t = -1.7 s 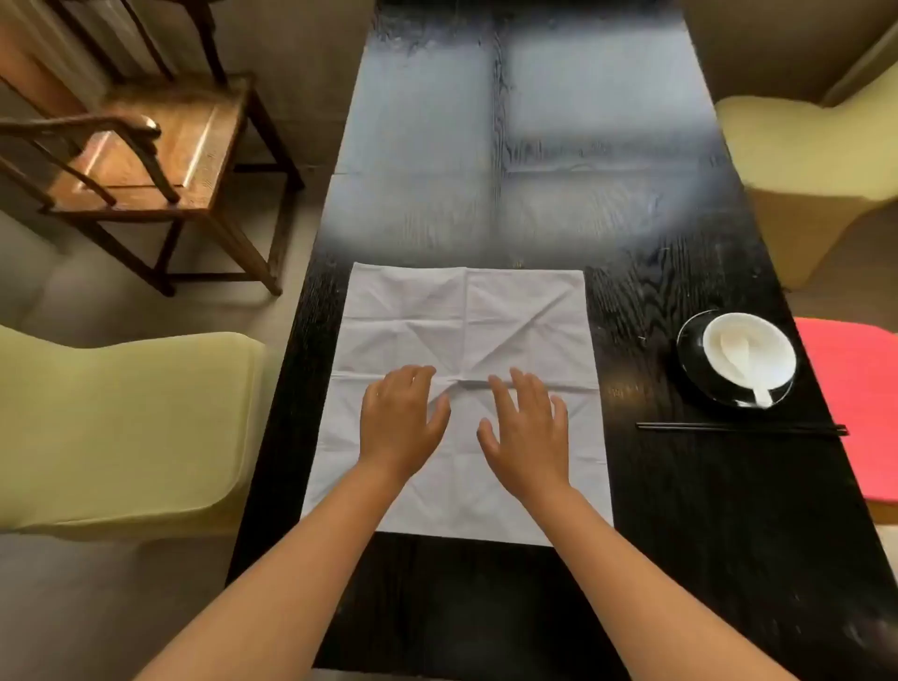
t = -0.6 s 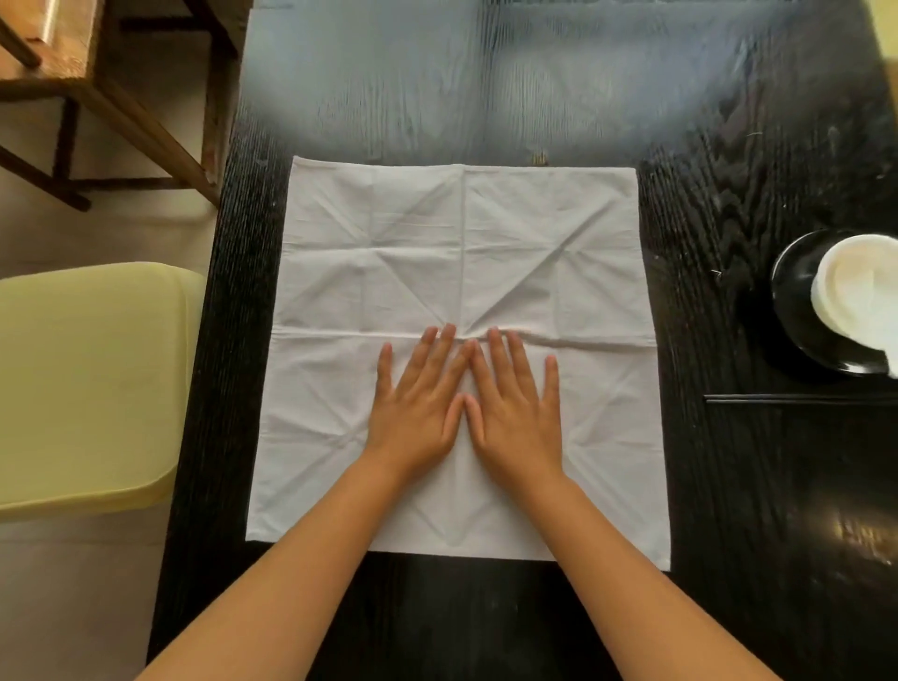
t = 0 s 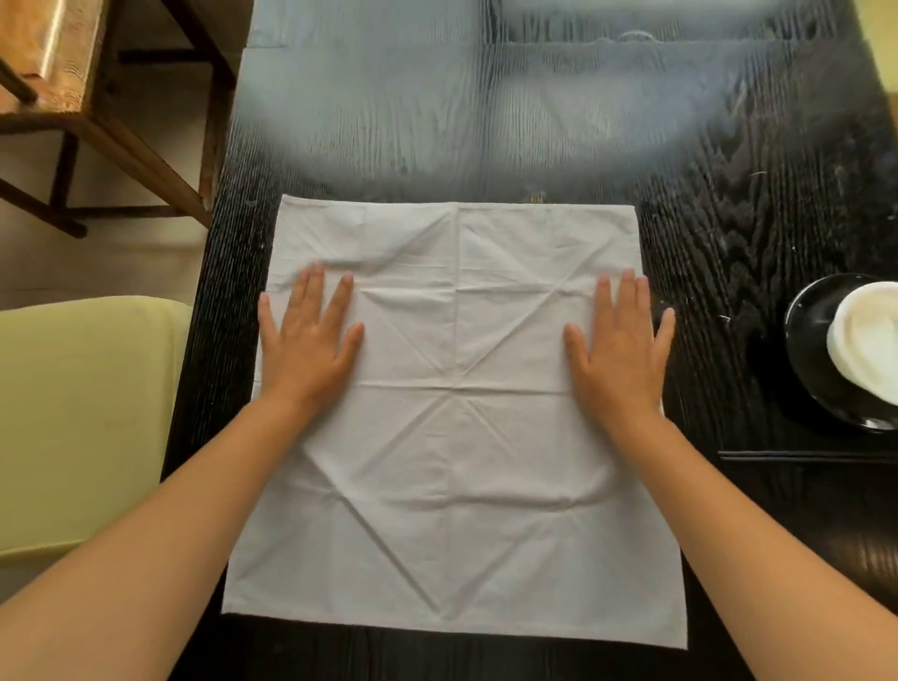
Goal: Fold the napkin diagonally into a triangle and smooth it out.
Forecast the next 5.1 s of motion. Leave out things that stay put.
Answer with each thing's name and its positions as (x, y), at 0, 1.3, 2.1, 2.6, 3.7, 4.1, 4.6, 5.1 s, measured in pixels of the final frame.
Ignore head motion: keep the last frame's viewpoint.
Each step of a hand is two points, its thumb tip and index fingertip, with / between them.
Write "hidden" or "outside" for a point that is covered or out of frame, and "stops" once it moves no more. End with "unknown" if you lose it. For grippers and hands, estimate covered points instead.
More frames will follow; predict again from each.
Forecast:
white cloth napkin: (452, 390) (452, 390) (455, 393) (415, 363) (385, 335) (420, 445) (436, 540) (439, 537)
left hand: (361, 324)/(344, 270) (515, 547)/(511, 475) (550, 586)/(539, 544) (370, 371)/(377, 375) (276, 282)/(276, 281) (334, 347)/(337, 343) (442, 433)/(457, 383) (469, 430)/(466, 368)
right hand: (571, 325)/(599, 277) (616, 658)/(580, 540) (628, 499)/(616, 480) (481, 280)/(481, 278) (445, 223)/(448, 220) (525, 360)/(526, 372) (474, 471)/(479, 412) (624, 521)/(674, 475)

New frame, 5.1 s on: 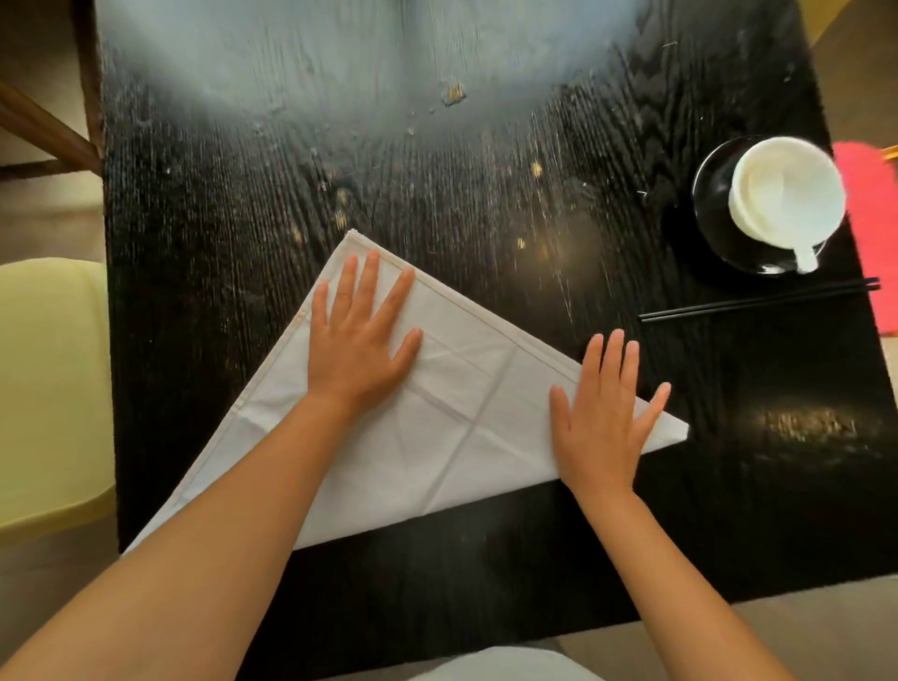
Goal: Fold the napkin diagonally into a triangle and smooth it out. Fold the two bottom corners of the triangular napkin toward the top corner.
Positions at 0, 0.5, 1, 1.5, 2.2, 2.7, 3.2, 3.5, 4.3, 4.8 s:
white cloth napkin: (400, 428) (400, 428) (400, 428) (400, 428) (400, 428) (400, 428) (385, 412) (387, 419) (351, 399) (353, 396)
left hand: (414, 329)/(404, 272) (412, 327)/(401, 268) (527, 449)/(520, 390) (293, 491)/(252, 442) (216, 544)/(140, 527) (428, 458)/(394, 402) (454, 451)/(411, 396) (451, 454)/(410, 395) (434, 455)/(401, 399) (437, 454)/(402, 403)
right hand: (561, 385)/(602, 339) (562, 439)/(579, 380) (576, 441)/(596, 380) (477, 441)/(493, 373) (297, 476)/(277, 421) (461, 443)/(442, 385) (637, 457)/(610, 417) (646, 408)/(632, 397) (389, 261)/(396, 275) (367, 328)/(344, 284)

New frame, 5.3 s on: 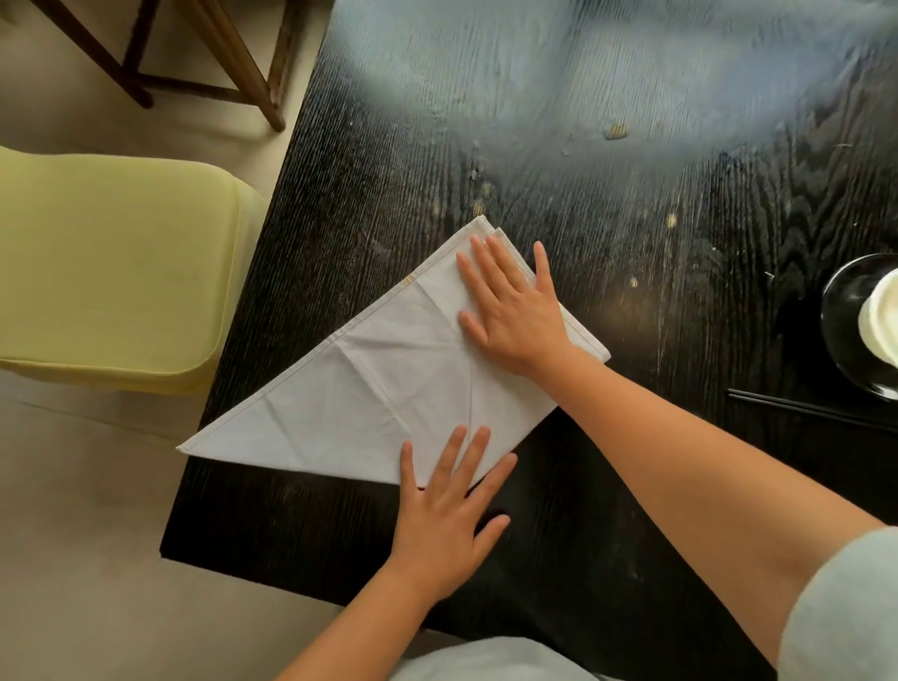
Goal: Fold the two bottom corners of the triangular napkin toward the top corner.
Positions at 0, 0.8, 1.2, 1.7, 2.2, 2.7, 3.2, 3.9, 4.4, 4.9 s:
white cloth napkin: (428, 372) (428, 372) (442, 373) (441, 368) (445, 365) (459, 364) (476, 357) stops
left hand: (500, 514)/(501, 448) (463, 556)/(462, 483) (246, 445)/(189, 429) (194, 441)/(191, 439) (282, 365)/(283, 357) (342, 331)/(345, 292) (430, 387)/(436, 337) (472, 359)/(455, 304) (485, 494)/(485, 428) (393, 317)/(373, 270)
right hand: (460, 308)/(466, 255) (513, 353)/(495, 301) (474, 353)/(487, 299) (477, 352)/(493, 297) (290, 391)/(289, 362) (461, 287)/(458, 294) (486, 241)/(490, 247) (464, 282)/(451, 238) stops

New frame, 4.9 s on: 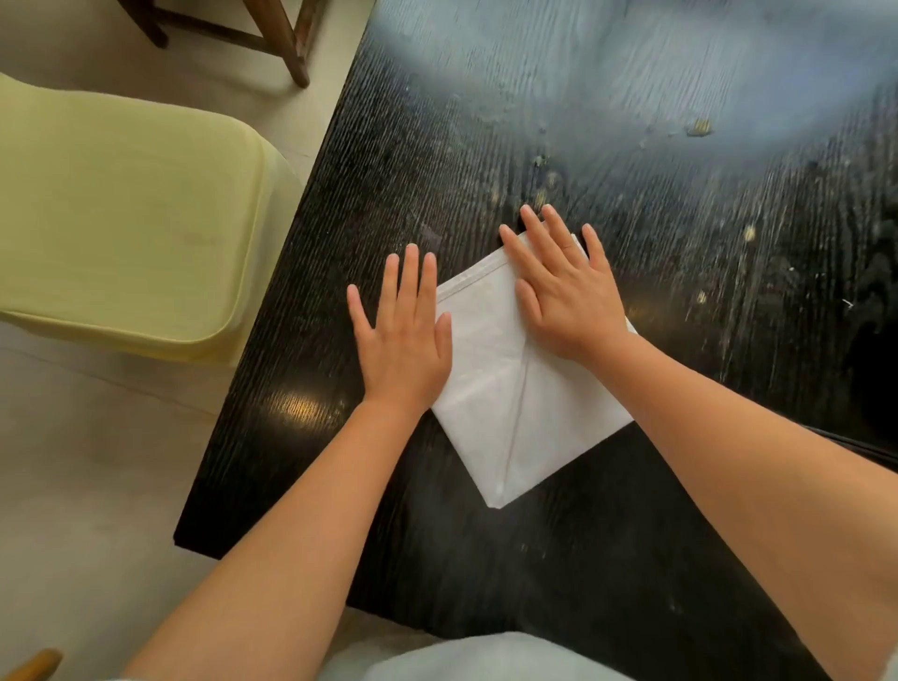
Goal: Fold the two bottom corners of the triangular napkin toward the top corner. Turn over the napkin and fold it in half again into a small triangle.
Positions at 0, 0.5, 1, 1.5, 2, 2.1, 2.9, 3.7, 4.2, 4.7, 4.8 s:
white cloth napkin: (525, 365) (530, 364) (523, 366) (529, 361) (791, 71) (709, 201) (582, 328) (569, 373) (570, 372) (569, 372) (567, 380)
left hand: (440, 312)/(421, 258) (475, 290)/(455, 255) (472, 283)/(463, 269) (472, 276)/(478, 270) (585, 59)/(585, 39) (540, 193)/(551, 175) (576, 381)/(582, 313) (526, 500)/(545, 407) (525, 434)/(532, 407) (500, 401)/(502, 400) (504, 412)/(499, 405)
right hand: (520, 278)/(509, 227) (602, 294)/(623, 251) (613, 305)/(611, 306) (612, 305)/(608, 300) outside (836, 263)/(834, 253) (607, 347)/(626, 293) (577, 491)/(581, 422) (606, 443)/(596, 422) (621, 451)/(622, 428) (624, 460)/(619, 446)

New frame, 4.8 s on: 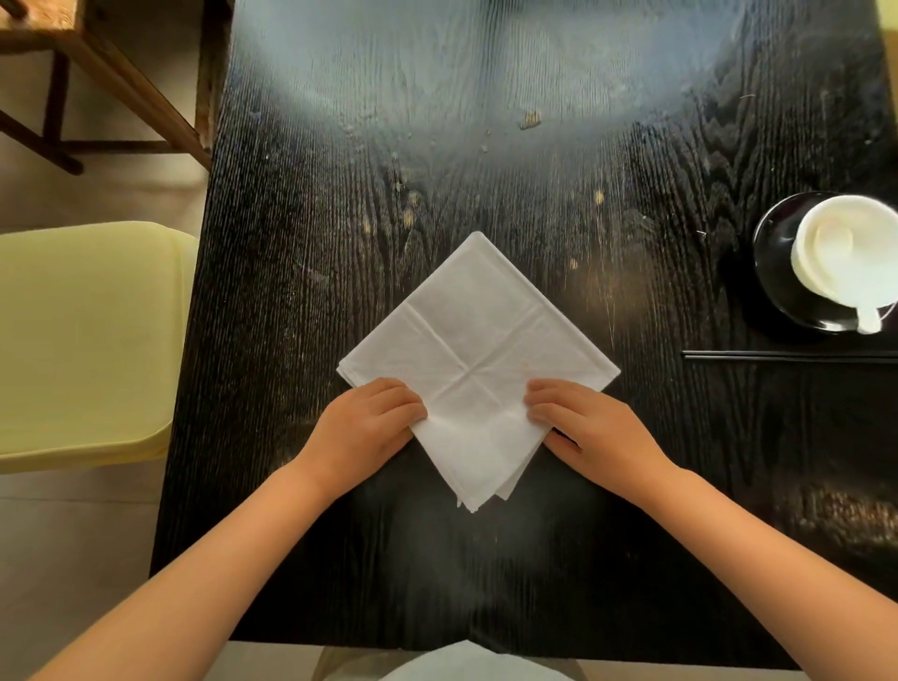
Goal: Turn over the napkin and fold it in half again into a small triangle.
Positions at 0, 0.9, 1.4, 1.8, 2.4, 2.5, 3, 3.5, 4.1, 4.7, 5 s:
white cloth napkin: (474, 371) (482, 336) (480, 336) (479, 335) (479, 335) (479, 335) (479, 337) (495, 331) (436, 339) (432, 347) (430, 351)
left hand: (419, 417)/(418, 412) (423, 321)/(420, 310) (414, 320)/(412, 300) (478, 330)/(476, 287) (394, 364)/(396, 317) (393, 369)/(392, 321) (525, 341)/(516, 279) (517, 313)/(486, 256) (380, 354)/(405, 350) (345, 338)/(353, 328) (335, 332)/(335, 315)
right hand: (539, 428)/(535, 417) (543, 329)/(548, 338) (547, 322)/(559, 333) (493, 336)/(498, 294) (553, 380)/(550, 330) (561, 387)/(560, 337) (578, 385)/(607, 349) (573, 366)/(574, 366) (471, 325)/(435, 292) (478, 290)/(486, 289) (487, 298)/(496, 292)

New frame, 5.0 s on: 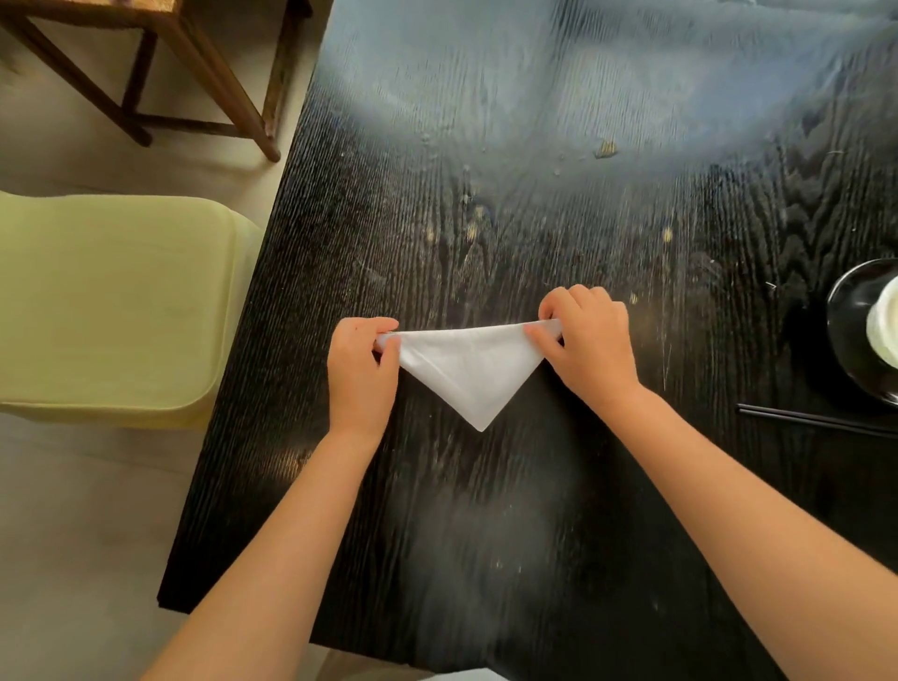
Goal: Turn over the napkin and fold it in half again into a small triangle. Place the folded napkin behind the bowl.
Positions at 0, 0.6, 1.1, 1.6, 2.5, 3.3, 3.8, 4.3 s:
white cloth napkin: (474, 365) (482, 360) (486, 379) (501, 386) (498, 362) (537, 374) (584, 407) (727, 499)
left hand: (387, 334)/(388, 317) (485, 371)/(477, 323) (469, 367)/(431, 325) (498, 364)/(481, 301) (467, 360)/(469, 359) (477, 417)/(496, 403) (500, 435)/(528, 430) (611, 493)/(658, 485)
right hand: (541, 320)/(550, 316) (493, 341)/(492, 297) (503, 392)/(524, 342) (505, 438)/(531, 381) (535, 363)/(555, 283) (622, 365)/(613, 375) (712, 457)/(685, 435) (872, 602)/(869, 562)

